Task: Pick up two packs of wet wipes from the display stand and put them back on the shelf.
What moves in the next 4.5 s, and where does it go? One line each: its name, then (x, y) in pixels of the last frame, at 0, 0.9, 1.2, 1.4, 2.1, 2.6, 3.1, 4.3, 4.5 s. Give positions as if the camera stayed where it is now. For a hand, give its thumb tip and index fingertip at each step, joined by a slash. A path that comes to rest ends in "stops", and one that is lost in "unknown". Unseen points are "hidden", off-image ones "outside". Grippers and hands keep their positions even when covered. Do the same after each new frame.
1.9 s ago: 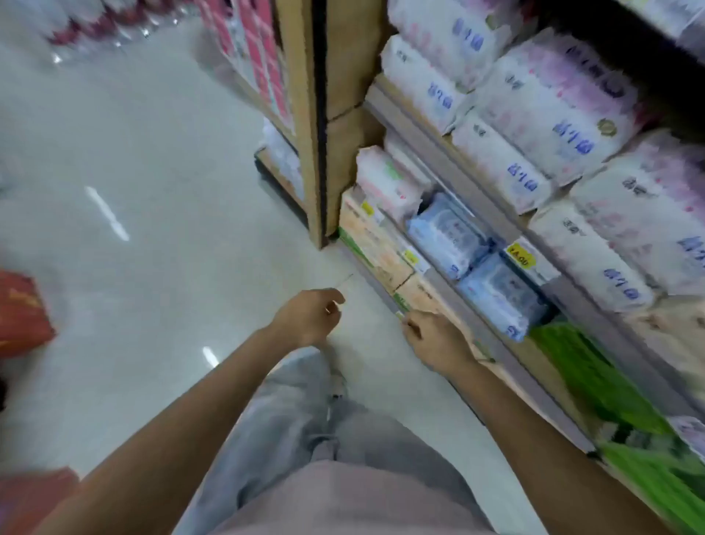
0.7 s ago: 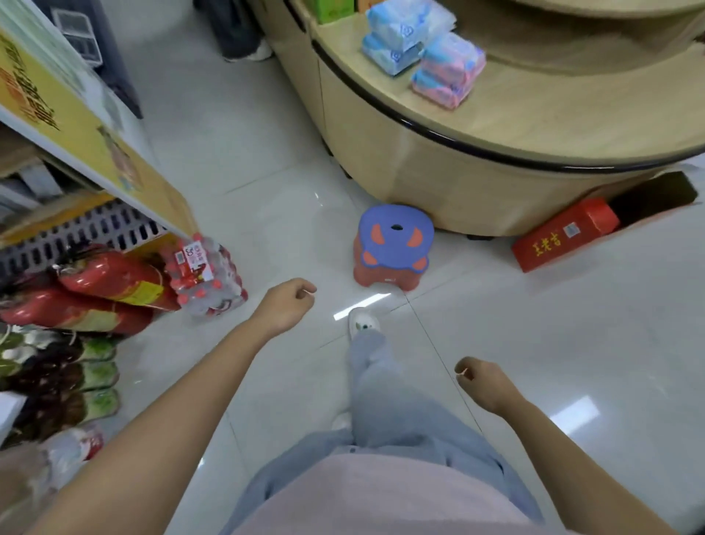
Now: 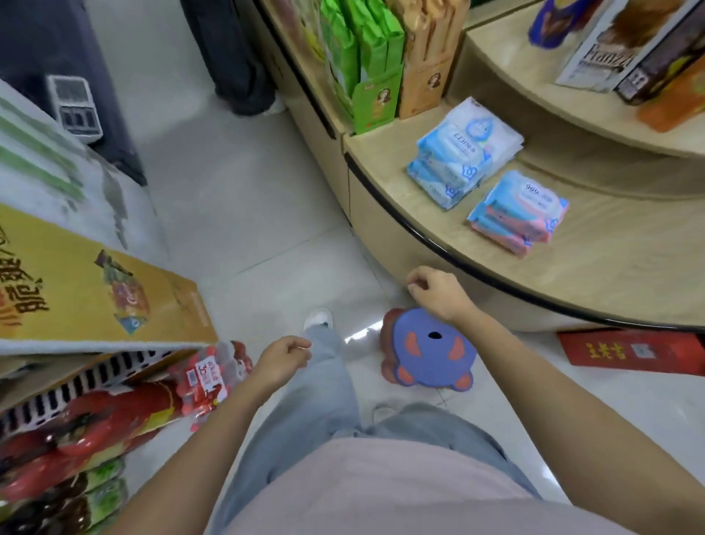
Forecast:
blue EDI wet wipes pack: (453, 153) (454, 158) (445, 162) (421, 156) (373, 147) (397, 126) (467, 292) outside outside
blue EDI wet wipes pack: (441, 184) (441, 184) (446, 179) (450, 175) (433, 171) (459, 181) (411, 392) outside hidden
left hand: (302, 346)/(306, 340) (466, 139)/(460, 140) (451, 144)/(437, 132) (429, 137)/(421, 131) (383, 125)/(381, 128) (404, 108)/(410, 108) (476, 287)/(487, 293) outside unknown
right hand: (415, 283)/(409, 282) (448, 165)/(461, 170) (448, 164)/(456, 167) (457, 167)/(453, 179) (426, 154)/(433, 170) (447, 173)/(466, 189) (399, 386)/(420, 409) outside outside

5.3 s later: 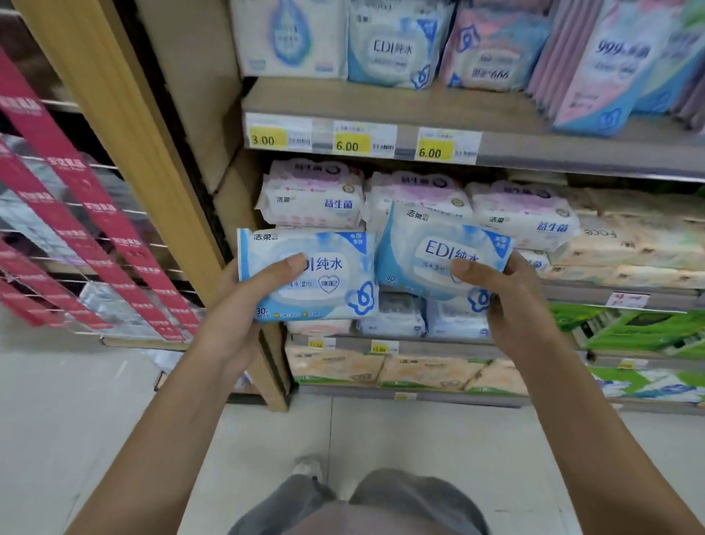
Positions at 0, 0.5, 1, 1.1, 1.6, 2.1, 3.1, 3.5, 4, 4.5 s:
blue EDI wet wipes pack: (307, 274) (323, 160) (352, 128) (362, 117) (400, 57) (401, 53) (397, 66) (399, 63) hidden hidden
blue EDI wet wipes pack: (443, 255) (440, 29) (399, 52) (397, 49) (404, 9) (404, 9) (404, 9) (404, 9) hidden hidden
left hand: (311, 267)/(298, 242) (320, 151)/(311, 133) (348, 122)/(341, 104) (363, 106)/(354, 92) (401, 45)/(388, 27) (406, 49)/(364, 0) (385, 72)/(360, 20) (363, 90)/(356, 64) (392, 383)/(401, 387) outside
right hand: (457, 270)/(457, 238) (437, 56)/(445, 34) (391, 65)/(429, 43) (392, 52)/(442, 35) (417, 75)/(439, 59) (410, 68)/(453, 41) (399, 88)/(431, 60) (471, 87)/(482, 73) (462, 418)/(456, 414) outside

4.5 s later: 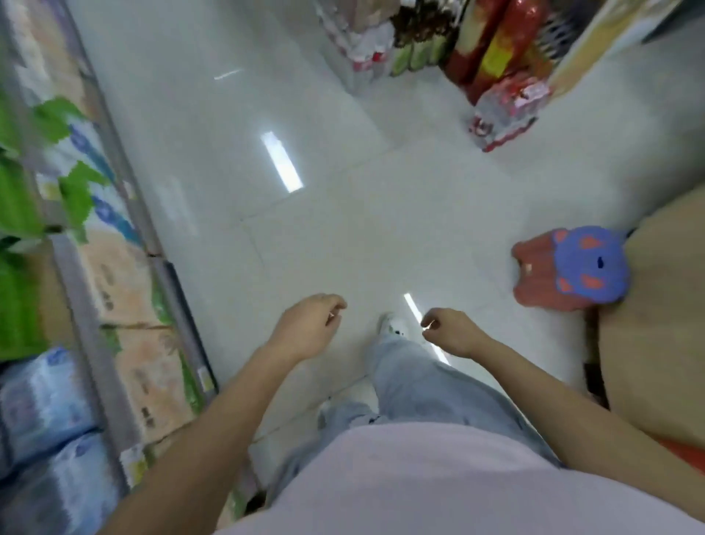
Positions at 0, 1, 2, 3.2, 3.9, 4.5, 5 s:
pink and blue 99.9% wet wipes pack: hidden outside outside outside outside outside (692, 138)
pink and blue 99.9% wet wipes pack: hidden outside outside outside outside outside (611, 88)
left hand: (341, 311)/(347, 301) (545, 32)/(542, 42) outside outside outside outside outside/(692, 146)
right hand: (432, 330)/(428, 325) (619, 150)/(615, 150) outside outside outside outside (628, 83)/(596, 95)

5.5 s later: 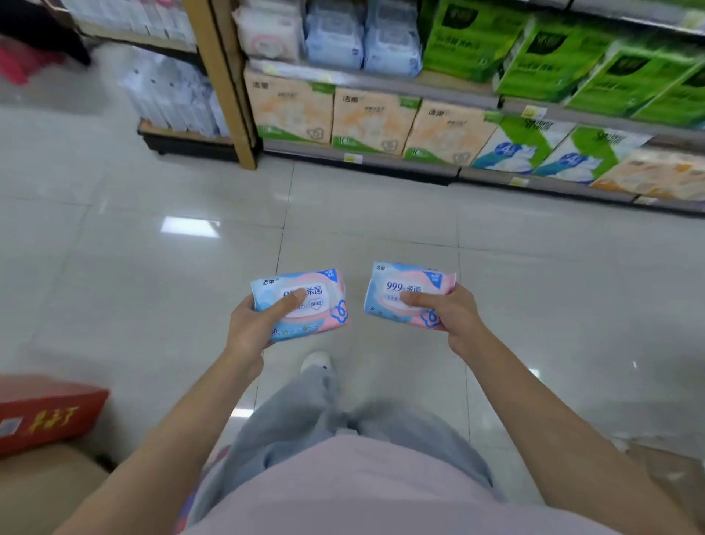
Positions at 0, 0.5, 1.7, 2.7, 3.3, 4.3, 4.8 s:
pink and blue 99.9% wet wipes pack: (300, 303) (338, 100) outside outside outside outside outside
pink and blue 99.9% wet wipes pack: (410, 296) (424, 125) outside outside outside stops
left hand: (302, 293)/(290, 288) (341, 78)/(331, 80) outside outside outside outside outside
right hand: (401, 300)/(411, 283) (416, 131)/(426, 127) outside outside outside outside outside

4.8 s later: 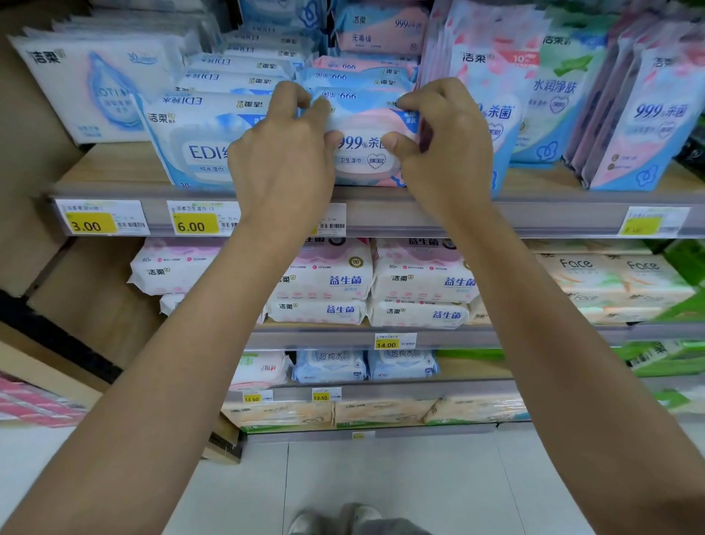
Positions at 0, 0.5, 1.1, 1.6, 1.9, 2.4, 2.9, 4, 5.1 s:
left hand: (331, 125)/(316, 98) (311, 189)/(321, 171) outside outside outside unknown
right hand: (388, 134)/(401, 102) (407, 181)/(403, 169) (322, 473)/(314, 470) outside outside unknown

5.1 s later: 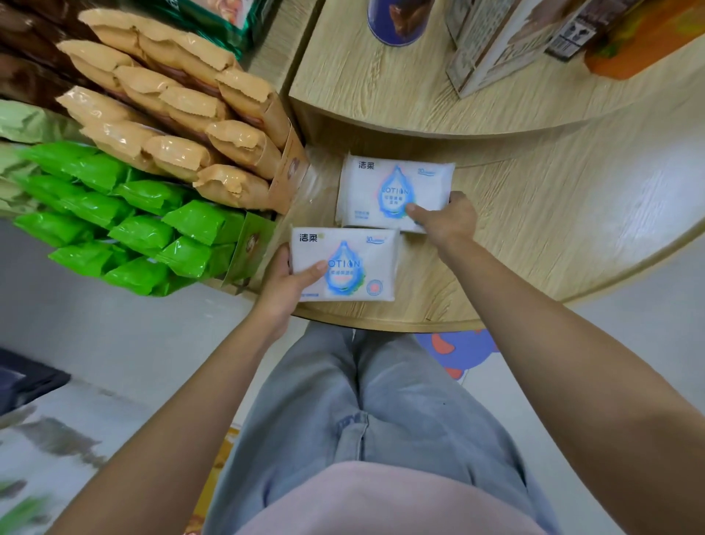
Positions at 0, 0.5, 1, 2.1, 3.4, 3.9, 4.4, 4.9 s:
white Lotion wipes pack with water drop: (345, 264) (406, 270) (615, 507) outside outside outside outside outside
white Lotion wipes pack with water drop: (395, 192) (512, 265) outside outside hidden hidden hidden hidden
left hand: (325, 264)/(315, 246) (393, 268)/(389, 240) outside/(651, 498) outside outside outside outside outside
right hand: (411, 203)/(438, 203) (507, 283)/(527, 272) outside outside unknown

